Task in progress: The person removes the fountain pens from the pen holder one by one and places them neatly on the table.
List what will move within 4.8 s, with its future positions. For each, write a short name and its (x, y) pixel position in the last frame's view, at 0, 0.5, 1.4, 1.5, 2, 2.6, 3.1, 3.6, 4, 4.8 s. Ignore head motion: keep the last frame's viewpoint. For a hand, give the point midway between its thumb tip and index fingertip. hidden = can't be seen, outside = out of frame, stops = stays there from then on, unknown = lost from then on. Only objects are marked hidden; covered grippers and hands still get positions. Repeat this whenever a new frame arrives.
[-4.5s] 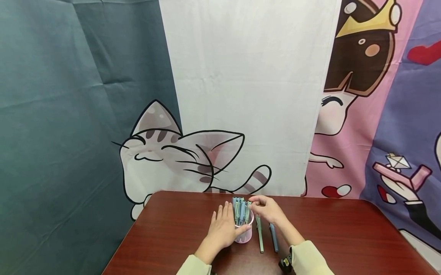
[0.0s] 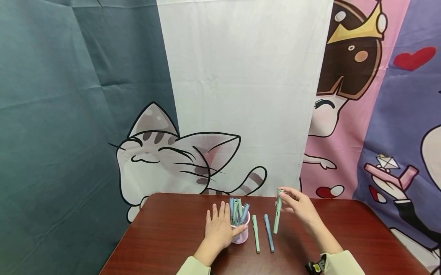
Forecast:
light green fountain pen: (278, 214) (280, 217) (284, 223) (285, 223) (286, 226) (285, 230) (284, 231) (284, 232) stops
right hand: (280, 194) (281, 196) (283, 201) (284, 202) (284, 205) (282, 209) (282, 213) (280, 214) (280, 215) (280, 219)

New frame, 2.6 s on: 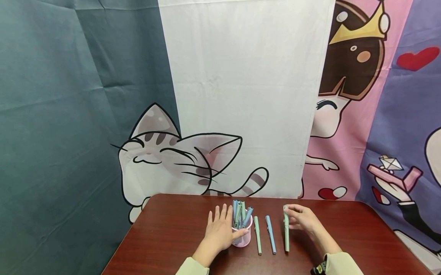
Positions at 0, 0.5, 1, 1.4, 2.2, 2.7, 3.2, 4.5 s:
light green fountain pen: (287, 231) (286, 232) (286, 233) (286, 234) (286, 236) (285, 235) (284, 236) (285, 241)
right hand: (284, 210) (283, 214) (282, 215) (282, 217) (282, 221) (281, 221) (280, 221) (277, 211)

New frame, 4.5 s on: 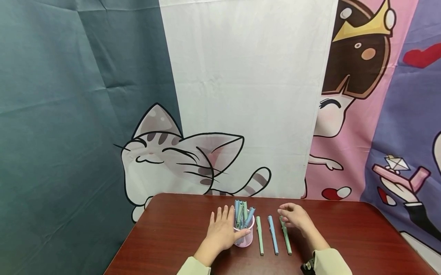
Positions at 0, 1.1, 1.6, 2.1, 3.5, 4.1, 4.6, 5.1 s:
light blue fountain pen: (249, 220) (249, 220) (249, 220) (249, 220) (248, 221) (251, 218) (252, 213) (256, 206)
right hand: (280, 211) (263, 204) (258, 206) (255, 208) (251, 212) (253, 205) (255, 197) (260, 189)

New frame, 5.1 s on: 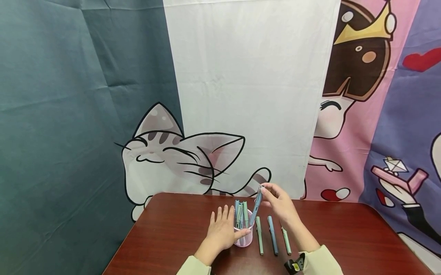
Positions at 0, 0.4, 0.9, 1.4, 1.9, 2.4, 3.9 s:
light blue fountain pen: (256, 206) (265, 210) (276, 217) (284, 222) (290, 225) (297, 230) (302, 233)
right hand: (260, 189) (265, 189) (273, 193) (279, 198) (285, 200) (291, 204) (298, 215)

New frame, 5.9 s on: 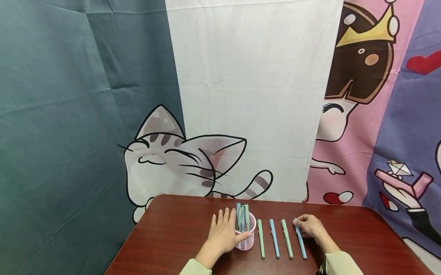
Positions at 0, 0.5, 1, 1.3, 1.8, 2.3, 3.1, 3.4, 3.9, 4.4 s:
right hand: (296, 224) (298, 225) (298, 223) (298, 218) (288, 211) (277, 210) (262, 209) (258, 209) (251, 209) (247, 209)

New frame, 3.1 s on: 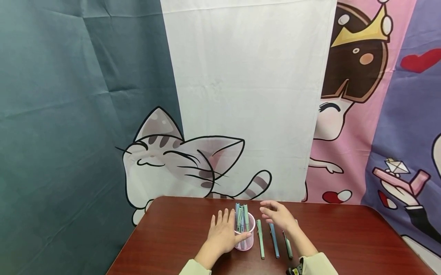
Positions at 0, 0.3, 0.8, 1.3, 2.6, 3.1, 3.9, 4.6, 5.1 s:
light green fountain pen: (247, 222) (247, 222) (247, 222) (247, 222) (248, 220) (251, 212) (259, 204) (275, 212) (289, 218)
right hand: (261, 209) (257, 209) (250, 209) (246, 209) (247, 206) (250, 197) (260, 187) (276, 191) (288, 195)

